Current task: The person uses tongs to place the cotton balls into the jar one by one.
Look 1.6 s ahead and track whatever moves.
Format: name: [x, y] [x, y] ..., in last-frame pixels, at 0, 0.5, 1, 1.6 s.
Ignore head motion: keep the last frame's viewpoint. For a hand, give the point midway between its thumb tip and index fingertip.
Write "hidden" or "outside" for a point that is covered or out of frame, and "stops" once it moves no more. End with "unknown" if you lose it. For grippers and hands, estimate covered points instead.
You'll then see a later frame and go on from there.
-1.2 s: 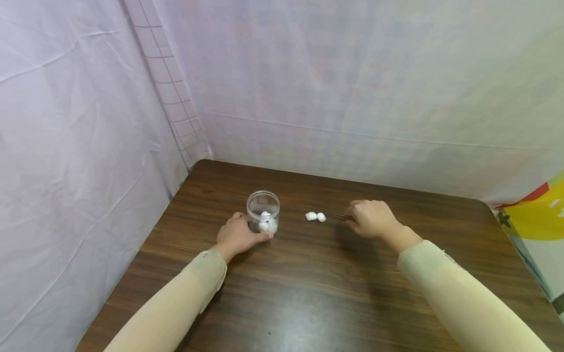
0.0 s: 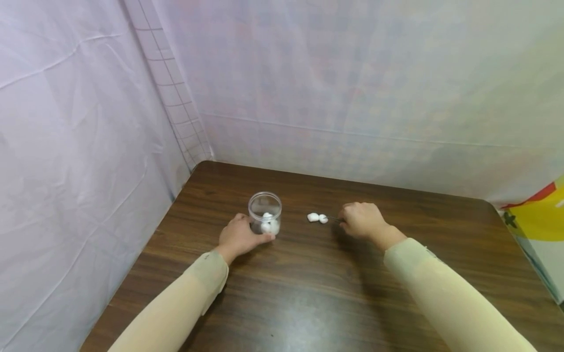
metal tongs: [335, 220] [343, 217] [336, 204] [291, 196]
white cotton ball: [323, 219] [331, 216] [322, 203] [276, 197]
right hand: [350, 223] [358, 221] [349, 209] [307, 200]

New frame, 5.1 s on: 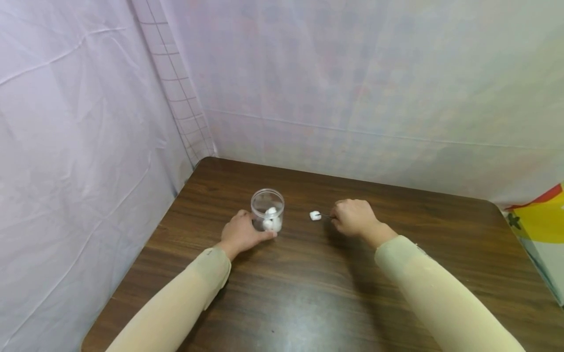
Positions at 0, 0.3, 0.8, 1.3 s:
metal tongs: [327, 216] [328, 213] [325, 199] [299, 189]
white cotton ball: [315, 215] [317, 214] [311, 199] [285, 189]
right hand: [342, 220] [343, 218] [339, 204] [316, 193]

